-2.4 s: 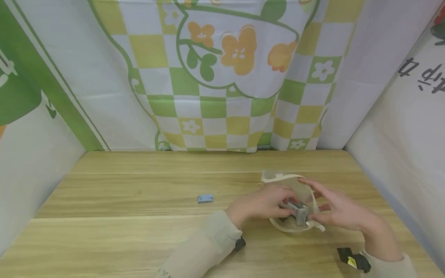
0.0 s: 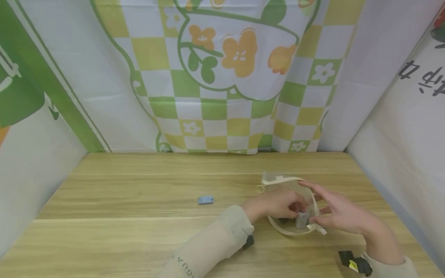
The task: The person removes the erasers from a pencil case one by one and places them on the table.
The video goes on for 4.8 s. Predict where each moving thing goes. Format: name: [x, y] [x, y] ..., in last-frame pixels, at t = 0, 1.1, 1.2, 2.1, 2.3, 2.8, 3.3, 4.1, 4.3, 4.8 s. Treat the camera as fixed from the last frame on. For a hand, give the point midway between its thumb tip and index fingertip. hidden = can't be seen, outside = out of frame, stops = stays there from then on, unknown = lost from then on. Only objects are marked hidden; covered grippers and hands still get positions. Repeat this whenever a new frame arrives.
small grey eraser: [302, 221] [301, 222] [300, 222] [293, 223] [291, 221] [285, 218] [281, 213] [265, 209] [260, 207] [251, 204]
left hand: [293, 212] [291, 213] [291, 213] [284, 213] [282, 212] [277, 209] [272, 205] [258, 203] [252, 201] [243, 198]

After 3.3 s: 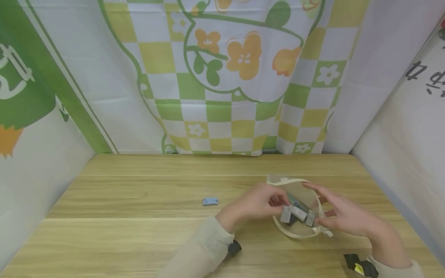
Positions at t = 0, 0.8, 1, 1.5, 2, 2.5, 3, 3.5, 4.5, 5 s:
small grey eraser: [286, 215] [270, 210] [265, 209] [255, 205] [246, 203] [234, 201] [228, 199] stops
left hand: [277, 206] [262, 204] [256, 202] [247, 199] [238, 196] [228, 195] [222, 192] [220, 192] stops

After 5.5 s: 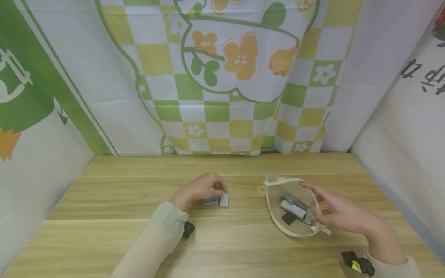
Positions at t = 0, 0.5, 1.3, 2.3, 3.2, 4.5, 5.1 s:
left hand: [218, 192] [224, 189] [235, 192] [246, 196] [260, 201] [280, 206] [288, 207]

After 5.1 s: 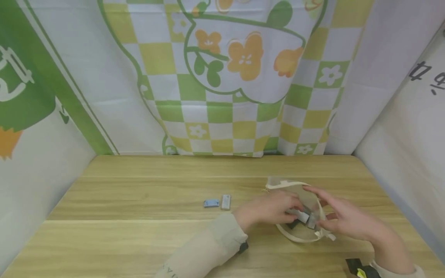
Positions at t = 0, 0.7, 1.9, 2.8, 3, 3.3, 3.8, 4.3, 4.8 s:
long white eraser: [300, 215] [300, 216] [297, 218] [295, 221] [296, 221] [297, 222] [298, 225] [299, 229] [296, 228]
left hand: [291, 211] [294, 214] [288, 215] [289, 218] [290, 218] [290, 219] [291, 222] [292, 227] [290, 227]

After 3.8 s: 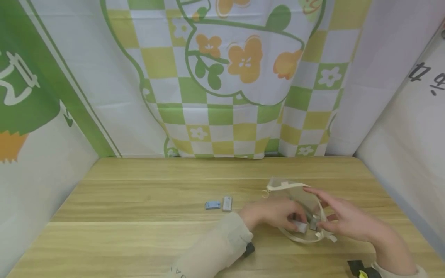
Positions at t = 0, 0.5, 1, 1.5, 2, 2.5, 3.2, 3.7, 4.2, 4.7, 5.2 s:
long white eraser: [300, 226] [300, 230] [298, 229] [292, 230] [287, 230] [280, 229] [269, 225] [261, 222] [253, 220] [242, 218] [233, 217]
left hand: [292, 223] [293, 228] [292, 228] [287, 229] [281, 229] [275, 228] [264, 223] [256, 220] [250, 219] [239, 216] [230, 216]

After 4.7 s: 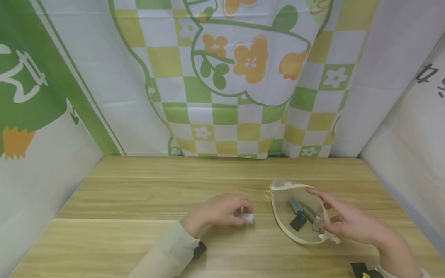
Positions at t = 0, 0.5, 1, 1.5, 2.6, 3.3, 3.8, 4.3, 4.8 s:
long white eraser: [245, 218] [236, 217] [227, 215] [222, 215] [218, 215] [218, 218] stops
left hand: [242, 216] [233, 216] [225, 214] [221, 214] [216, 214] [216, 217] [216, 217] [219, 208] [228, 206]

